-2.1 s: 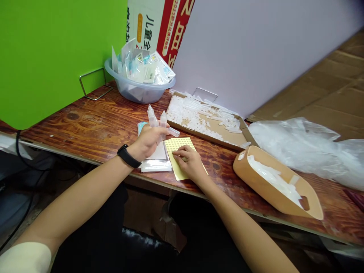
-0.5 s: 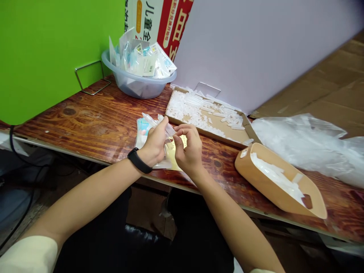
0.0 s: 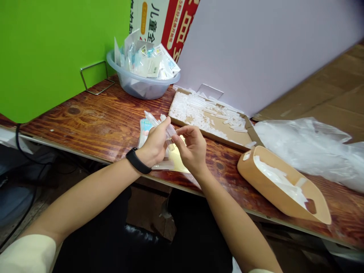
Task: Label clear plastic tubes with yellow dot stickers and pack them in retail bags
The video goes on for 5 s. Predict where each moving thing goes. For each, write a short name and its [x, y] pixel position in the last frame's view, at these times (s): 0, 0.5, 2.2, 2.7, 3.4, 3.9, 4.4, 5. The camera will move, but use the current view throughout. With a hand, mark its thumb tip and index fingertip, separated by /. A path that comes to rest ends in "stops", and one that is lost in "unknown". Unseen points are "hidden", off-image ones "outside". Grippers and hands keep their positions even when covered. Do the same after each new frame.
bunch of clear plastic tubes: [162, 125] [161, 122] [183, 117] [169, 127] [186, 127] [202, 134] [193, 144] [174, 124]
clear retail bag with printed card: [147, 138] [147, 138] [147, 138] [147, 138] [147, 138] [147, 138] [157, 134] [159, 116]
left hand: [170, 116]/[169, 126] [173, 117]/[172, 120] [198, 123]/[189, 127] [166, 116]/[166, 121] [172, 157]/[166, 140] [157, 168]/[160, 167] [161, 144]/[162, 146] [181, 149]/[193, 141]
right hand: [175, 135]/[177, 133] [178, 128]/[180, 131] [188, 127]/[184, 130] [175, 133]/[178, 125] [193, 132]/[194, 129] [209, 138]/[209, 134] [202, 145]/[199, 141] [182, 133]/[180, 125]

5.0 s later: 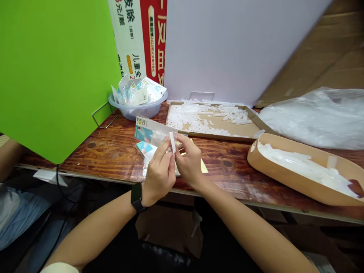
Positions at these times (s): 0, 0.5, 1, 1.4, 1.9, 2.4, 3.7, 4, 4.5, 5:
bunch of clear plastic tubes: [165, 139] [149, 139] [143, 137] [146, 135] [138, 135] [138, 135] [152, 170] hidden hidden hidden
clear retail bag with printed card: [156, 134] [137, 136] [133, 134] [144, 137] [137, 136] [140, 137] [151, 166] [149, 153] [155, 120] [154, 132]
left hand: [173, 158]/[181, 149] [145, 132]/[147, 134] [141, 129]/[140, 129] [158, 137]/[157, 136] [146, 134]/[137, 131] [149, 135]/[143, 132] [146, 138]/[146, 141] [140, 139]/[142, 143] [140, 137]/[136, 135] [138, 136]/[138, 140]
right hand: [173, 144]/[170, 138] [158, 141]/[159, 138] [155, 148]/[157, 140] [158, 147]/[159, 141] [157, 144]/[165, 138] [154, 146]/[155, 154] [167, 143]/[167, 146] [168, 142]/[167, 147] [161, 147]/[164, 138] [160, 148]/[165, 157]

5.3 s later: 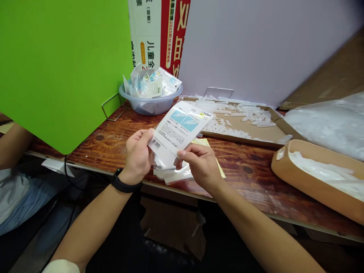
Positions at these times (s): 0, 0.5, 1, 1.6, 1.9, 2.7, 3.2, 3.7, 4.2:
clear retail bag with printed card: [178, 132] [195, 122] [179, 118] [193, 124] [197, 130] [198, 133] [196, 137] [185, 134] [186, 137]
left hand: [155, 129]/[152, 136] [184, 145]/[185, 152] [173, 142]/[171, 153] [174, 147]/[173, 157] [175, 149]/[172, 159] [175, 150]/[172, 161] [178, 154]/[179, 161] [177, 150]/[181, 150] [181, 152]/[183, 151]
right hand: [176, 151]/[180, 163] [186, 142]/[187, 155] [181, 144]/[178, 148] [174, 151]/[177, 153] [176, 152]/[180, 155] [178, 155]/[183, 159] [181, 155]/[186, 161] [193, 149]/[195, 151] [188, 153]/[187, 155]

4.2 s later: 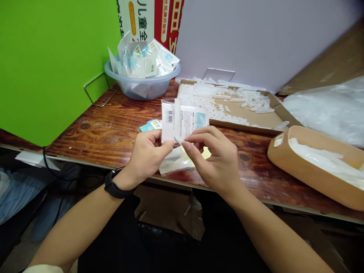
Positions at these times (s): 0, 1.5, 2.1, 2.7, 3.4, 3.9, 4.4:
clear retail bag with printed card: [184, 123] [181, 123] [187, 129] [192, 128] [183, 136] [193, 153] [197, 157]
left hand: [178, 141]/[180, 140] [177, 141]/[175, 146] [182, 146]/[182, 148] [183, 146]/[180, 146] [181, 140]/[182, 130] [189, 151]/[190, 143] [196, 156]/[195, 148]
right hand: [186, 142]/[185, 144] [183, 147]/[174, 148] [197, 134]/[192, 137] [184, 155]/[172, 143] [183, 162]/[169, 156] [195, 139]/[195, 139] [198, 147]/[197, 151]

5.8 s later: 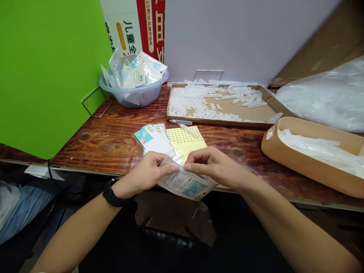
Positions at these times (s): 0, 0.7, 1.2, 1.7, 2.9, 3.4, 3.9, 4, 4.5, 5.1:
clear retail bag with printed card: [185, 183] [160, 170] [44, 16] [117, 70] hidden hidden hidden hidden hidden hidden
bunch of clear plastic tubes: [185, 126] [185, 126] [185, 126] [185, 126] [185, 126] [185, 126] [175, 124] [174, 126] [214, 110] [182, 162]
left hand: [183, 168]/[173, 175] [149, 143]/[150, 156] [46, 29]/[29, 6] [126, 76]/[124, 75] unknown
right hand: [181, 169]/[189, 175] [174, 151]/[173, 154] [190, 139]/[185, 141] [200, 141]/[193, 141] [339, 135]/[319, 132] [211, 127]/[211, 123] [179, 128]/[181, 126] [178, 129]/[179, 128] [210, 102]/[198, 107] [170, 174]/[174, 176]

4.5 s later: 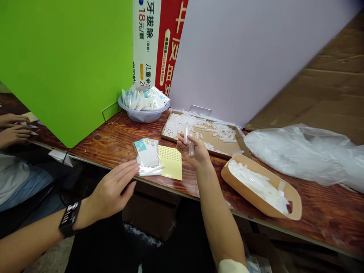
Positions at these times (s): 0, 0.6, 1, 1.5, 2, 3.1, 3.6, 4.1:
bunch of clear plastic tubes: [188, 140] [163, 167] [148, 153] [175, 142] [165, 144] [166, 145] [148, 146] [149, 144]
clear retail bag with printed card: [148, 155] [148, 155] [148, 155] [148, 155] [147, 149] [160, 139] [145, 141] [149, 144]
left hand: [132, 183]/[143, 168] [169, 157]/[172, 164] [145, 138]/[147, 143] [158, 169]/[157, 161] [146, 151]/[146, 157] [166, 160]/[166, 148] [143, 134]/[148, 135] [141, 134]/[153, 136]
right hand: [186, 136]/[180, 136] [155, 174]/[157, 175] [151, 156]/[153, 154] [178, 145]/[181, 143] [169, 148]/[172, 145] [167, 147]/[168, 143] [149, 155]/[152, 146] [152, 151]/[156, 147]

